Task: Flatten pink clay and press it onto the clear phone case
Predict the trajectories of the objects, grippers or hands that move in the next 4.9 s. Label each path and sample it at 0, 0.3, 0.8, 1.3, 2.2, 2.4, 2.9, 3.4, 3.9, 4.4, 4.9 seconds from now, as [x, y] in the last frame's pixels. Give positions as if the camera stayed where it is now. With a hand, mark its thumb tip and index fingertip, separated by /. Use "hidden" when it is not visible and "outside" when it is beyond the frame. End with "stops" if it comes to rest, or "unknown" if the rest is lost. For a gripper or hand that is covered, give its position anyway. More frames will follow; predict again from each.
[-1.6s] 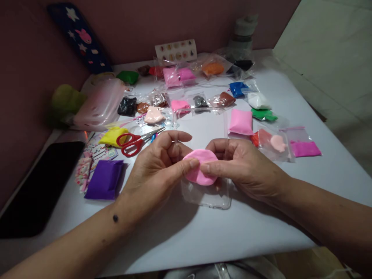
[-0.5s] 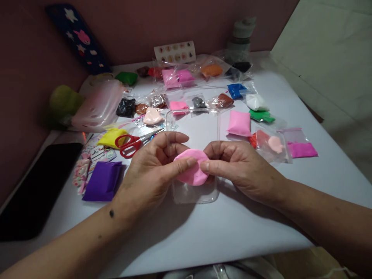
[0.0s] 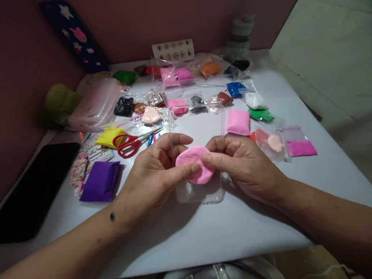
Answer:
flattened pink clay: [195, 164] [194, 162] [191, 157] [190, 156] [196, 158] [190, 152] [190, 151] [193, 153] [188, 156] [192, 158] [191, 151]
clear phone case: [198, 155] [197, 151] [193, 147] [191, 148] [198, 149] [192, 146] [191, 145] [194, 146] [189, 148] [193, 149] [192, 144]
left hand: [209, 166]/[192, 144] [206, 159]/[189, 141] [200, 155]/[186, 138] [198, 155]/[184, 138] [205, 160]/[195, 150] [199, 155]/[188, 143] [197, 155]/[188, 140] [201, 157]/[191, 145] [199, 158]/[188, 144] [202, 164]/[192, 148] [200, 156]/[187, 139]
right hand: [196, 157]/[207, 169] [202, 149]/[207, 166] [198, 163]/[199, 164] [198, 156]/[203, 166] [202, 158]/[203, 164] [199, 152]/[205, 167] [202, 160]/[202, 165] [199, 151]/[208, 164] [205, 156]/[205, 165] [205, 147]/[209, 160] [203, 146]/[213, 167]

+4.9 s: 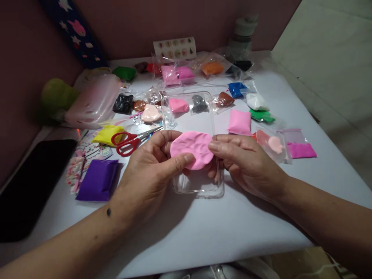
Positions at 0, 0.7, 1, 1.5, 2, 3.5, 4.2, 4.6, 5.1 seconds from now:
left hand: [201, 156]/[188, 138] [203, 159]/[193, 142] [205, 158]/[195, 141] [207, 164]/[198, 145] [204, 158]/[196, 142] [200, 159]/[195, 141] unknown
right hand: [205, 146]/[214, 167] [204, 146]/[212, 160] [208, 144]/[213, 159] [199, 157]/[206, 168] [199, 156]/[202, 164] [201, 160]/[206, 166] [200, 155]/[205, 162] [202, 163]/[205, 168] [199, 162]/[201, 165]

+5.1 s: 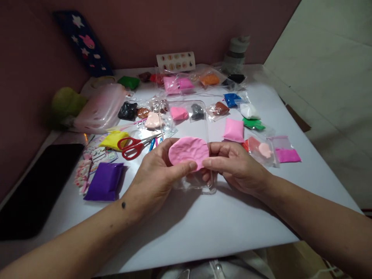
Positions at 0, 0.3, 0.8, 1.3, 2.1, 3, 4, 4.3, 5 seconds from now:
flattened pink clay: [189, 153] [191, 153] [198, 151] [201, 150] [200, 150] [201, 152] [202, 160] [201, 160] [199, 162]
clear phone case: [189, 146] [191, 145] [198, 144] [201, 144] [200, 144] [200, 146] [201, 151] [201, 152] [199, 154]
left hand: [202, 162]/[195, 147] [202, 162]/[195, 146] [201, 161]/[197, 153] [200, 160]/[197, 153] [195, 157]/[194, 154] [191, 153]/[192, 147] [193, 154]/[185, 139] [192, 152]/[185, 139] [198, 160]/[190, 142]
right hand: [198, 165]/[199, 168] [198, 164]/[195, 165] [195, 162]/[196, 166] [197, 160]/[195, 160] [198, 161]/[197, 161] [198, 162]/[199, 162] [199, 164]/[202, 165] [199, 165]/[201, 166] [197, 163]/[199, 166]

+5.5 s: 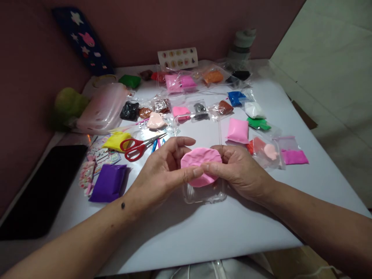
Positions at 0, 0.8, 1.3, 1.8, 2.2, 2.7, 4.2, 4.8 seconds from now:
flattened pink clay: [201, 167] [204, 171] [204, 171] [206, 173] [205, 173] [202, 173] [199, 164] [197, 168]
left hand: [205, 166]/[196, 145] [204, 163]/[196, 149] [200, 159]/[192, 144] [200, 161]/[192, 146] [199, 158]/[189, 143] [205, 163]/[192, 146] [210, 170]/[199, 149] [210, 171]/[198, 151]
right hand: [199, 166]/[208, 169] [197, 168]/[208, 172] [199, 166]/[210, 172] [200, 168]/[215, 172] [202, 167]/[215, 171] [200, 161]/[208, 166] [201, 164]/[207, 168] [203, 160]/[209, 164]

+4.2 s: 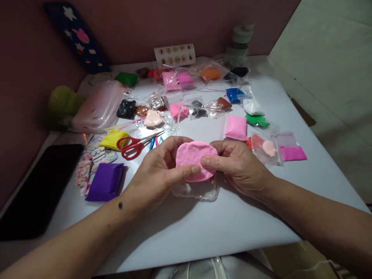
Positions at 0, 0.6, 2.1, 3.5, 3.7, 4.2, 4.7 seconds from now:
flattened pink clay: [196, 161] [194, 165] [192, 163] [189, 158] [196, 149] [205, 152] [211, 161]
clear phone case: [198, 153] [196, 156] [195, 155] [189, 149] [197, 143] [206, 145] [212, 152]
left hand: [207, 167]/[196, 147] [207, 168]/[195, 148] [202, 163]/[190, 147] [200, 160]/[188, 142] [201, 162]/[193, 143] [199, 158]/[192, 145] [199, 158]/[192, 148]
right hand: [199, 162]/[205, 166] [200, 157]/[206, 161] [205, 147]/[208, 157] [195, 163]/[197, 168] [201, 155]/[205, 163] [200, 159]/[201, 161] [203, 155]/[205, 151]

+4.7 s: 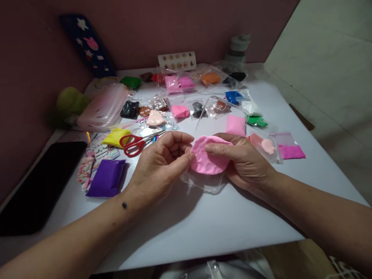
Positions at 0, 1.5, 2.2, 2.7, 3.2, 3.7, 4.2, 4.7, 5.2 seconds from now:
flattened pink clay: [211, 155] [208, 168] [210, 171] [210, 173] [207, 166] [202, 154] [204, 147] [200, 141] [195, 145]
clear phone case: [212, 146] [208, 161] [210, 165] [209, 166] [207, 158] [202, 146] [204, 140] [199, 132] [194, 135]
left hand: [200, 152]/[193, 143] [203, 155]/[191, 140] [204, 155]/[194, 138] [204, 160]/[196, 142] [203, 160]/[193, 139] [203, 159]/[190, 134] [204, 158]/[197, 140] [202, 155]/[193, 134] [206, 154]/[205, 148]
right hand: [204, 149]/[206, 145] [198, 159]/[203, 163] [200, 163]/[208, 163] [202, 164]/[209, 165] [199, 164]/[200, 161] [200, 162]/[204, 166] [201, 158]/[206, 162] [201, 149]/[206, 156] [197, 153]/[200, 159]

